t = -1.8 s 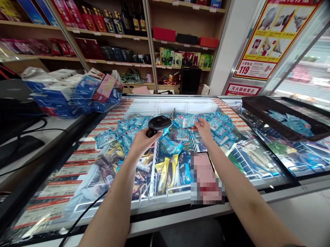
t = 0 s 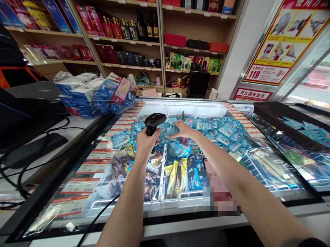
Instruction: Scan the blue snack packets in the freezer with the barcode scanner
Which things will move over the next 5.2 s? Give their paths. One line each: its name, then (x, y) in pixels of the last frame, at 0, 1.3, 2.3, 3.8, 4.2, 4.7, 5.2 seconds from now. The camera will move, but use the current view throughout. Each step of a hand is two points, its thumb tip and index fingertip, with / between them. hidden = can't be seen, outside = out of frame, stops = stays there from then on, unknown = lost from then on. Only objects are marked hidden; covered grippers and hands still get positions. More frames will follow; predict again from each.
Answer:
black barcode scanner: hidden (181, 132) (180, 133) (156, 123) (157, 123) (158, 124) (170, 127)
blue snack packet: (171, 129) (194, 127) (197, 126) hidden hidden hidden hidden
blue snack packet: hidden hidden hidden (173, 124) (177, 124) (179, 125) (203, 127)
right hand: (171, 138)/(172, 123) (200, 128)/(198, 128) (204, 125)/(203, 123) (176, 128)/(176, 119) (182, 126)/(182, 127) (183, 130)/(185, 121) (206, 127)/(209, 121)

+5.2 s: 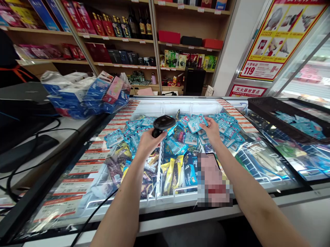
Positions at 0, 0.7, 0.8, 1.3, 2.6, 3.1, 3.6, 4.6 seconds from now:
black barcode scanner: (163, 124) (176, 132) (176, 132) (176, 132) (149, 121) (141, 120) (147, 121) (169, 129)
blue snack packet: (196, 123) (196, 122) (196, 122) (195, 123) (201, 127) (202, 128) (202, 128) hidden
blue snack packet: hidden hidden hidden hidden hidden hidden (170, 126) (189, 124)
left hand: (168, 133)/(162, 136) (178, 143)/(172, 143) (178, 143)/(172, 143) (178, 143)/(172, 143) (156, 129)/(151, 133) (150, 127)/(145, 131) (154, 129)/(150, 132) (173, 138)/(167, 141)
right hand: (200, 123)/(203, 118) (201, 124)/(204, 121) (201, 124)/(203, 121) (201, 123)/(203, 121) (204, 125)/(204, 120) (166, 145)/(164, 130) (176, 133)/(175, 133) (193, 125)/(197, 120)

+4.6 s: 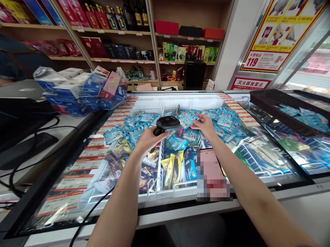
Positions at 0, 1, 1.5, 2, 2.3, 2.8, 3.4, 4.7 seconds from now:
black barcode scanner: (167, 124) (173, 128) (171, 127) (156, 120) (154, 119) (154, 119) (165, 121) (177, 128)
blue snack packet: (187, 119) (187, 117) (188, 117) (201, 116) (193, 120) (197, 118) hidden hidden
blue snack packet: hidden hidden hidden hidden hidden (166, 130) (192, 118) (194, 119)
left hand: (171, 134)/(165, 137) (175, 138)/(169, 140) (173, 136)/(168, 138) (162, 128)/(156, 132) (160, 128)/(155, 131) (159, 128)/(155, 131) (169, 131)/(163, 133) (179, 140)/(173, 140)
right hand: (192, 120)/(196, 115) (193, 119)/(197, 115) (194, 119)/(198, 114) (207, 117)/(210, 111) (190, 121)/(189, 119) (164, 135)/(169, 128) (196, 117)/(199, 121) (197, 120)/(200, 122)

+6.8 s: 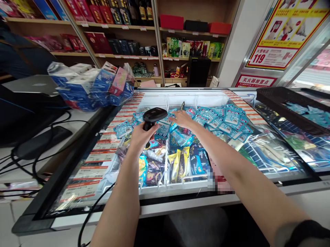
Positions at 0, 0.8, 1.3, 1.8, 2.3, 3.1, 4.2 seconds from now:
black barcode scanner: (154, 117) (162, 118) (188, 121) (192, 120) (192, 120) (192, 122) (157, 113)
blue snack packet: (170, 118) (184, 115) (205, 115) (206, 114) (208, 114) (208, 114) hidden
left hand: (159, 126)/(155, 129) (166, 129)/(160, 131) (192, 130)/(185, 131) (195, 130)/(188, 130) (195, 131)/(188, 131) (195, 132)/(188, 132) (162, 123)/(157, 124)
right hand: (169, 119)/(173, 116) (189, 114)/(189, 112) (213, 115)/(212, 113) (213, 115)/(212, 115) (214, 116)/(214, 115) (214, 115)/(213, 113) (188, 124)/(185, 124)

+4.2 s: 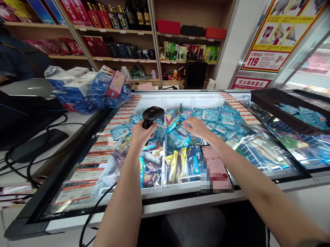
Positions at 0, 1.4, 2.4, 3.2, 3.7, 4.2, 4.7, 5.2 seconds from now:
black barcode scanner: (153, 115) (154, 116) (175, 126) (167, 120) (140, 116) (134, 116) (140, 117) (149, 117)
blue snack packet: (182, 129) (182, 119) (196, 121) (199, 118) (196, 118) hidden hidden hidden
blue snack packet: hidden hidden hidden hidden hidden hidden (168, 118) (176, 116)
left hand: (158, 124)/(153, 126) (160, 125)/(155, 126) (177, 135)/(170, 135) (170, 129)/(165, 131) (148, 122)/(145, 126) (142, 122)/(140, 127) (147, 123)/(145, 128) (155, 125)/(151, 129)
right hand: (184, 126)/(181, 125) (183, 123)/(189, 111) (202, 118)/(202, 115) (206, 116)/(205, 113) (199, 116)/(196, 113) (162, 118)/(158, 112) (169, 120)/(170, 119) (175, 122)/(179, 111)

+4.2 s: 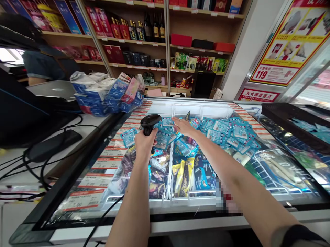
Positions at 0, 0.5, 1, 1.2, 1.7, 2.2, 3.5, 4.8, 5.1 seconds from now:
black barcode scanner: (150, 123) (155, 123) (164, 124) (170, 123) (189, 134) (189, 135) (192, 135) (181, 129) (174, 125)
blue snack packet: hidden (180, 126) (188, 125) (199, 122) (218, 125) (215, 126) (212, 127) hidden (225, 127)
left hand: (157, 129)/(154, 133) (161, 130)/(158, 134) (169, 132)/(164, 136) (175, 132)/(169, 136) (191, 144)/(184, 145) (191, 145)/(184, 146) (193, 146)/(185, 148) (185, 138)/(178, 141) (178, 134)/(172, 137)
right hand: (174, 126)/(171, 119) (181, 128)/(182, 127) (187, 130)/(191, 120) (198, 124)/(201, 121) (220, 125)/(222, 125) (218, 127)/(220, 126) (215, 128)/(217, 128) unknown

